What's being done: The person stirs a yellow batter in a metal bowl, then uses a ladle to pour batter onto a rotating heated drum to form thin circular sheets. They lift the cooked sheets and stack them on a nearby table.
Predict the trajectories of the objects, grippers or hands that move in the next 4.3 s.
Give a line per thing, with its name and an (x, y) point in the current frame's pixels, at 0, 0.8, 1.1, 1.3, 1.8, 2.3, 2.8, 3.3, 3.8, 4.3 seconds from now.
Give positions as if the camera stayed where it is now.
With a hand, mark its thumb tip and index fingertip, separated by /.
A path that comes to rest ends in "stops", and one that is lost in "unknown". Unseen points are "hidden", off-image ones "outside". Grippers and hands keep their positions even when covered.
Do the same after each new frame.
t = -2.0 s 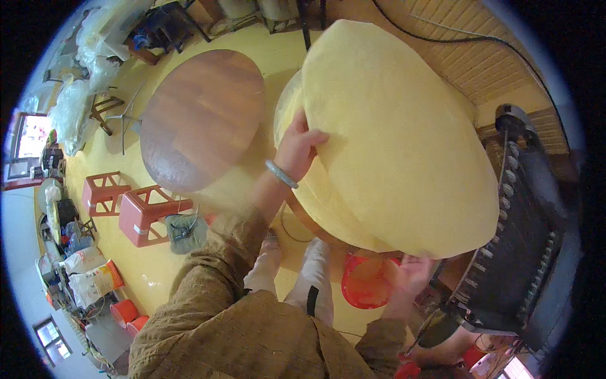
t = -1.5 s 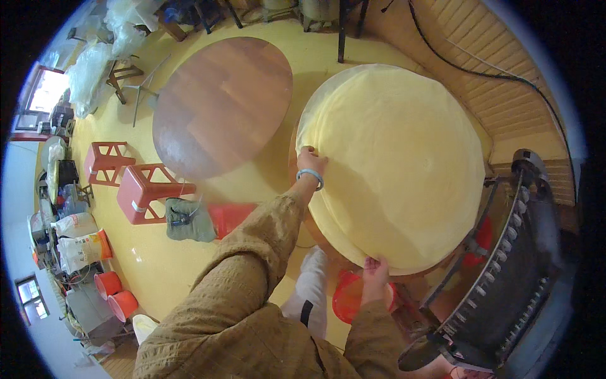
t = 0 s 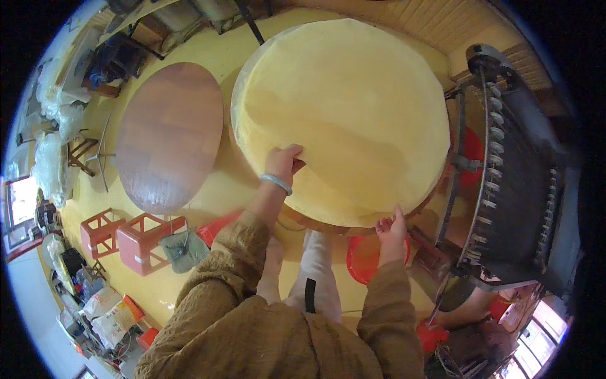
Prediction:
large round yellow pancake sheet: (343, 118) (395, 52) (357, 99) (342, 118) (340, 119) (340, 118) (340, 117) (349, 109) (351, 76) (358, 94)
left hand: (300, 146)/(298, 151) (322, 2)/outside (270, 147)/(260, 126) (273, 170)/(268, 158) (260, 168)/(261, 163) (259, 163)/(259, 158) (253, 163)/(256, 163) (259, 167)/(267, 171) (271, 46)/(272, 47) (261, 110)/(249, 87)
right hand: (398, 205)/(389, 209) (509, 142)/(507, 135) (427, 204)/(433, 192) (377, 209)/(380, 204) (365, 211)/(366, 209) (371, 208)/(370, 211) (375, 200)/(376, 205) (396, 174)/(398, 177) (450, 118)/(448, 119) (482, 202)/(487, 189)

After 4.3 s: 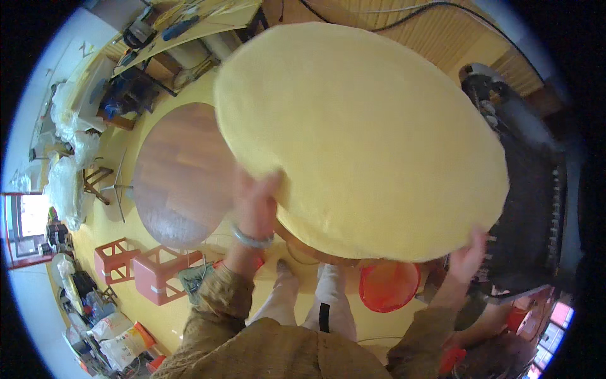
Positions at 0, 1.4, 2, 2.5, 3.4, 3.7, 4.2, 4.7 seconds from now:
large round yellow pancake sheet: (360, 140) (329, 153) (329, 153) hidden hidden hidden hidden hidden
left hand: (277, 173)/(266, 152) (254, 272)/(249, 276) (294, 295)/(292, 293) outside/(312, 377) outside outside outside outside
right hand: (474, 229)/(480, 215) (353, 351)/(354, 351) outside outside outside outside outside outside

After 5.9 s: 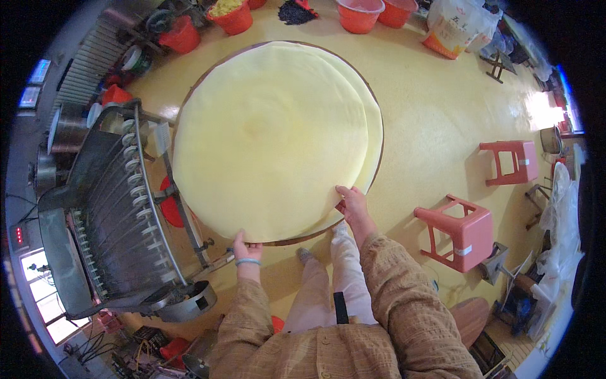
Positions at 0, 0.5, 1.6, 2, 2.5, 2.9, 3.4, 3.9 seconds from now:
large round pale yellow pancake sheet: (270, 142) (248, 140) (268, 150) (265, 150) (263, 151) (260, 127) (252, 155) (261, 148)
left hand: (239, 230)/(242, 227) (191, 213)/(182, 194) (250, 225)/(255, 227) (250, 228)/(248, 232) (235, 218)/(229, 217) (198, 158)/(187, 160) (212, 234)/(205, 225) (234, 220)/(231, 220)
right hand: (338, 185)/(339, 185) (367, 125)/(362, 120) (357, 203)/(356, 205) (358, 203)/(363, 204) (357, 203)/(357, 207) (379, 169)/(374, 170) (365, 205)/(365, 198) (349, 206)/(351, 204)

